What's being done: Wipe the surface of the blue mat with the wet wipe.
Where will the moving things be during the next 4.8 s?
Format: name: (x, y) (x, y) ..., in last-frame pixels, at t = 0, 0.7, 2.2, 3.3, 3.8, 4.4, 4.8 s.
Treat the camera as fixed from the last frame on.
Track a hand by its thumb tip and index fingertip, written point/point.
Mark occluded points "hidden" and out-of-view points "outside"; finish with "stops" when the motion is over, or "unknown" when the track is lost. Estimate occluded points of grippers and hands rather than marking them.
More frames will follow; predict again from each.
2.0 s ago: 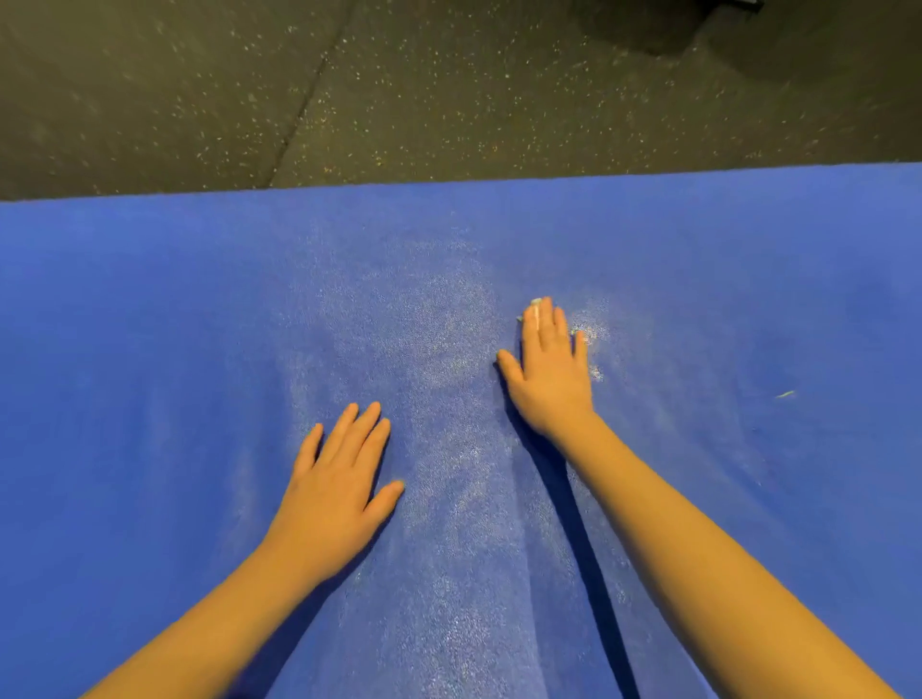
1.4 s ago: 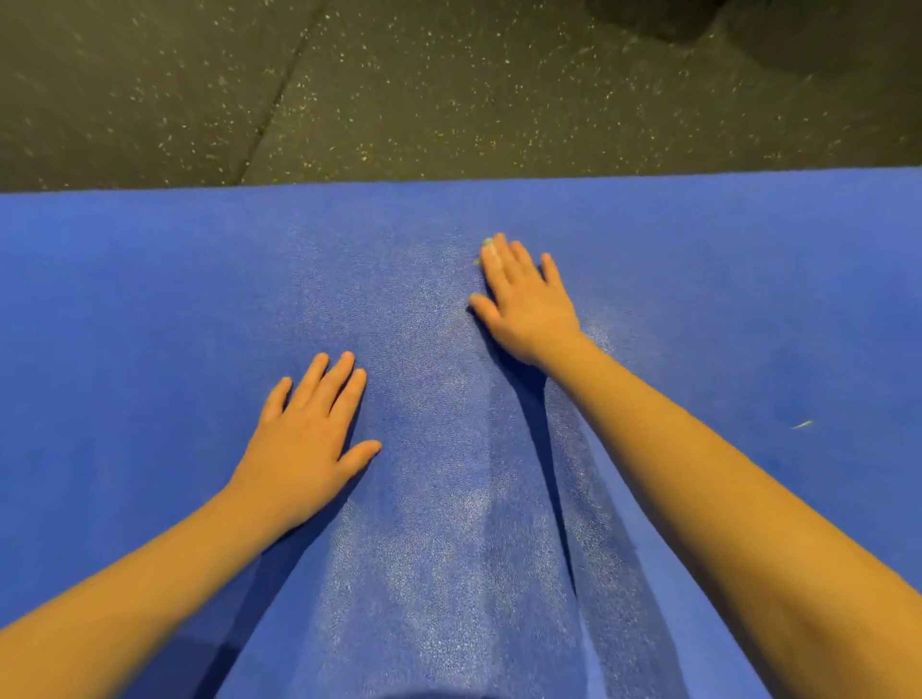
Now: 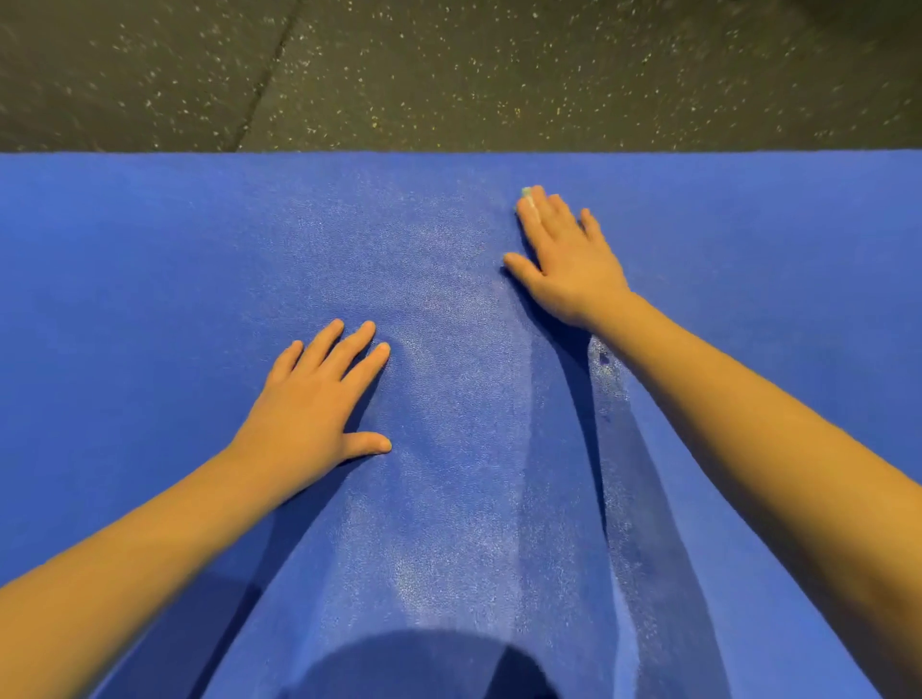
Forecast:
white wet wipe: (529, 199) (564, 300) (611, 513) outside outside outside outside
blue gym mat: (461, 418) (461, 418) (461, 418) (461, 418) (461, 418) (529, 440) (482, 437)
left hand: (375, 463)/(370, 359) (417, 499)/(402, 405) outside/(430, 548) outside/(419, 604) outside/(429, 618) outside outside
right hand: (509, 255)/(528, 193) (548, 366)/(560, 299) (603, 573)/(610, 480) outside outside/(695, 698) outside outside

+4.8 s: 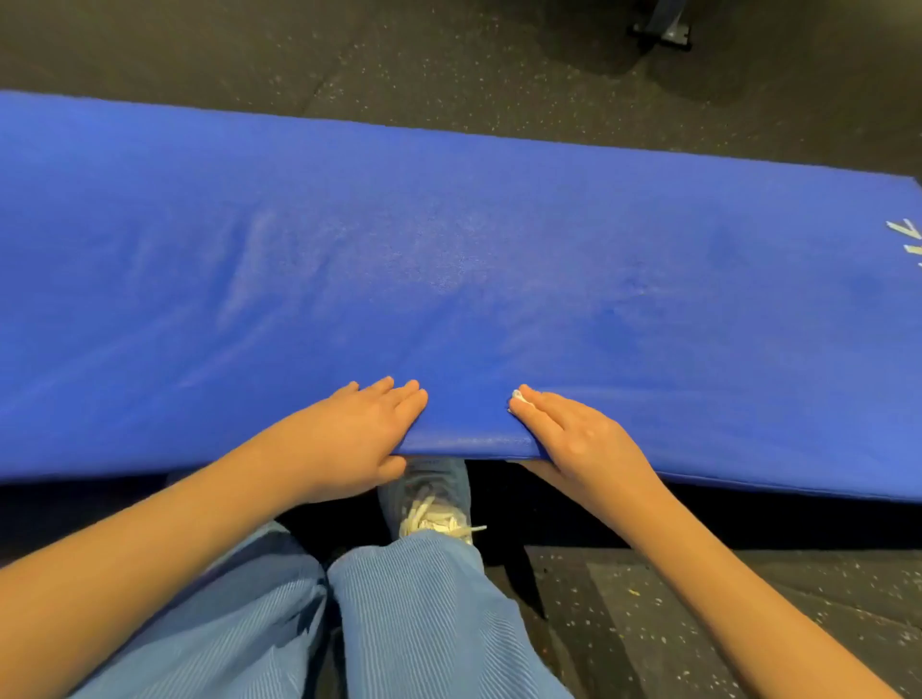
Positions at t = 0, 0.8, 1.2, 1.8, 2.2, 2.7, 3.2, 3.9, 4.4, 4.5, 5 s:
white wet wipe: (517, 398) (299, 460) (372, 417) (312, 455) (309, 401) (336, 368) (334, 360) (379, 291) (379, 252) (347, 276) (358, 228)
blue gym mat: (425, 288) (311, 323) (344, 332) stops
left hand: (419, 449)/(425, 396) (203, 542)/(222, 474) (279, 440)/(276, 394) (257, 457)/(270, 395) (253, 456)/(267, 394) (269, 415)/(275, 369) (277, 423)/(272, 399) (297, 378)/(289, 351) (308, 314)/(297, 289) (309, 329)/(297, 309) (313, 283)/(300, 256)
right hand: (517, 445)/(519, 404) (302, 547)/(310, 475) (356, 474)/(377, 401) (318, 530)/(315, 442) (301, 467)/(312, 395) (330, 404)/(341, 353) (327, 409)/(337, 355) (365, 319)/(383, 291) (356, 283)/(375, 253) (341, 318)/(352, 289) (355, 260)/(361, 232)

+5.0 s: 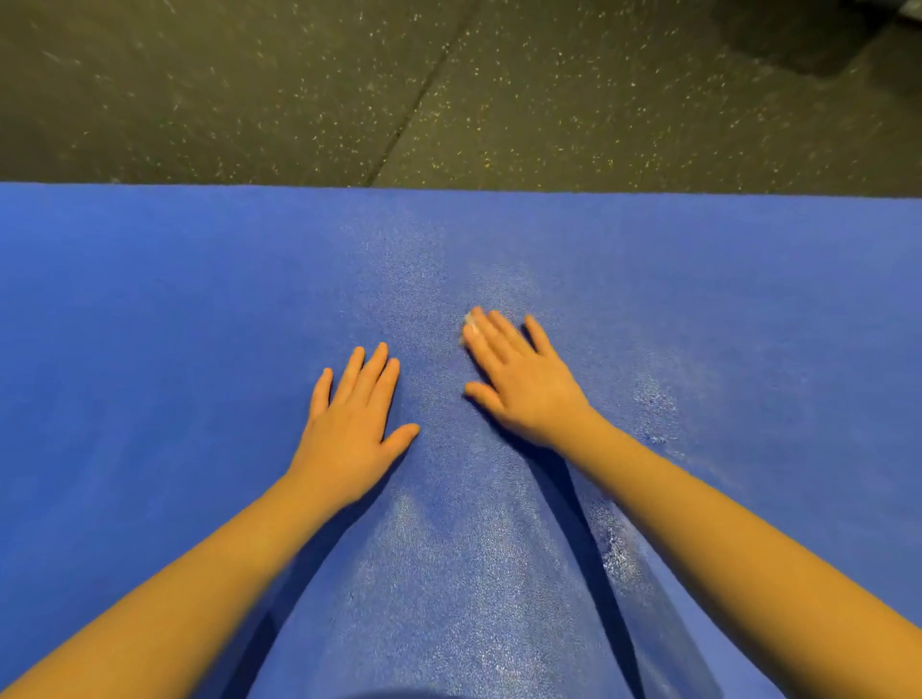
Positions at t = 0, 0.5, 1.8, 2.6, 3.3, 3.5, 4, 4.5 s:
white wet wipe: (470, 327) (487, 228) (485, 205) (525, 248) (541, 293) (494, 331) (563, 314) (507, 408)
left hand: (416, 426)/(393, 360) (411, 428)/(387, 378) (418, 425)/(395, 321) (427, 432)/(396, 324) (446, 446)/(407, 347) (446, 472)/(409, 382) (459, 463)/(404, 394) (451, 472)/(411, 395)
right hand: (466, 380)/(471, 325) (454, 268)/(480, 223) (468, 250)/(486, 200) (505, 290)/(528, 243) (521, 337)/(544, 287) (472, 391)/(493, 329) (530, 364)/(560, 312) (495, 483)/(507, 415)

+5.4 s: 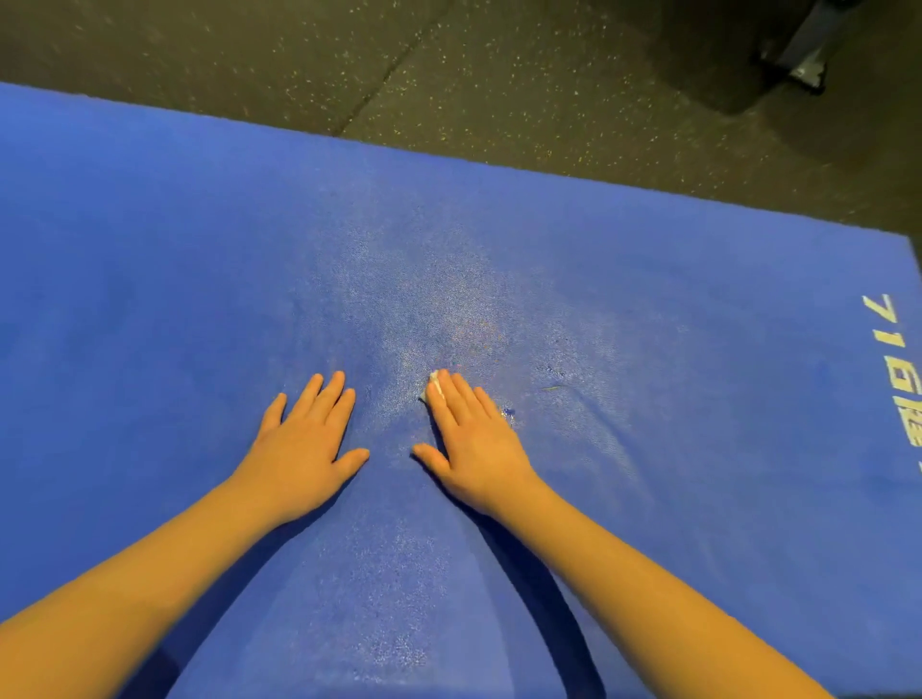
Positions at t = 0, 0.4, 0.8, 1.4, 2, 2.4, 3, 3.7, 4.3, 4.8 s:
white wet wipe: (434, 383) (443, 429) (452, 466) (464, 456) (477, 628) (493, 655) (511, 611) (511, 487) (526, 399) (523, 340)
left hand: (367, 443)/(348, 378) (362, 474)/(342, 408) (362, 490)/(342, 421) (362, 497)/(345, 432) (367, 509)/(351, 440) (361, 509)/(350, 441) (364, 508)/(351, 444) (360, 534)/(354, 447) (383, 495)/(368, 417) (399, 447)/(383, 380)
right hand: (412, 439)/(433, 376) (436, 495)/(442, 418) (443, 539)/(450, 445) (434, 522)/(459, 447) (519, 692)/(475, 609) outside/(490, 632) outside/(509, 583) (484, 540)/(503, 462) (506, 432)/(527, 384) (496, 371)/(523, 328)

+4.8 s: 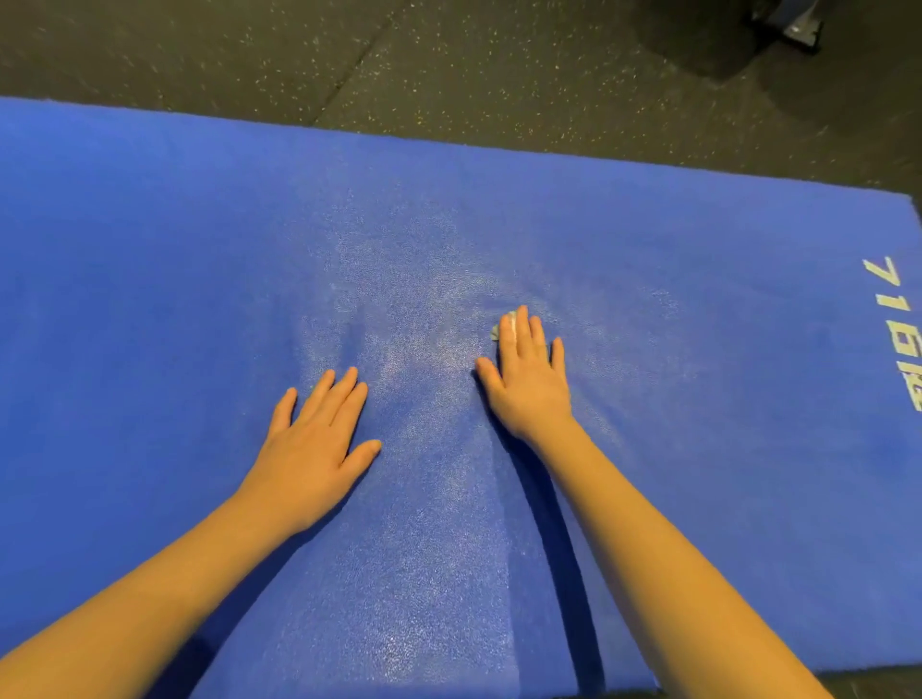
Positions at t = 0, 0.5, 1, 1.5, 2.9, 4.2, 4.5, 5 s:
white wet wipe: (506, 327) (470, 316) (481, 266) (499, 190) (529, 224) (571, 353) (577, 394) (555, 482)
left hand: (376, 442)/(362, 374) (384, 404)/(373, 351) (389, 368)/(372, 325) (393, 366)/(379, 312) (377, 384)/(375, 316) (413, 426)/(406, 363) (429, 473)/(419, 404) (441, 536)/(429, 440)
right hand: (480, 360)/(506, 314) (449, 357)/(467, 307) (471, 302)/(481, 254) (483, 213)/(503, 180) (516, 253)/(533, 218) (542, 387)/(565, 346) (555, 428)/(575, 382) (540, 543)/(542, 462)

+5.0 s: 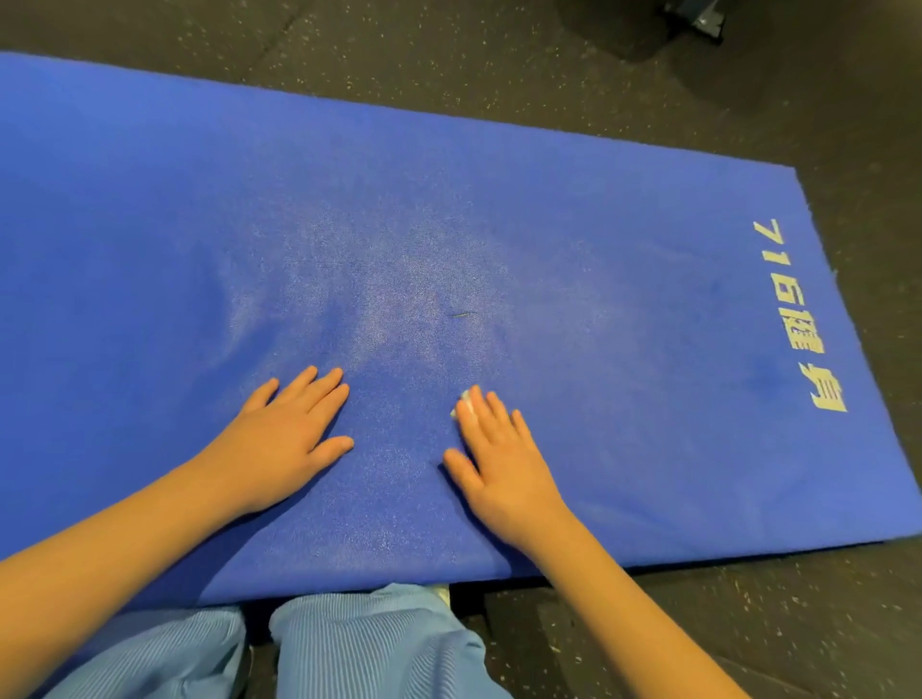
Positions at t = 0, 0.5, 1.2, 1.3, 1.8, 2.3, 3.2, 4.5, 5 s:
white wet wipe: (464, 404) (460, 516) (520, 517) (553, 499) (564, 402) (523, 362) (464, 299) (499, 141) (506, 120)
left hand: (347, 443)/(350, 375) (348, 461)/(351, 387) (354, 456)/(352, 386) (361, 459)/(358, 387) (360, 457)/(363, 385) (360, 463)/(363, 385) (376, 392)/(357, 374) (371, 310)/(369, 259) (373, 305)/(370, 257)
right hand: (443, 450)/(458, 393) (458, 583)/(448, 507) (516, 576)/(509, 513) (545, 545)/(545, 482) (545, 427)/(560, 393) (502, 387)/(523, 351) (446, 335)/(464, 292) (483, 163)/(502, 136) (482, 137)/(505, 120)

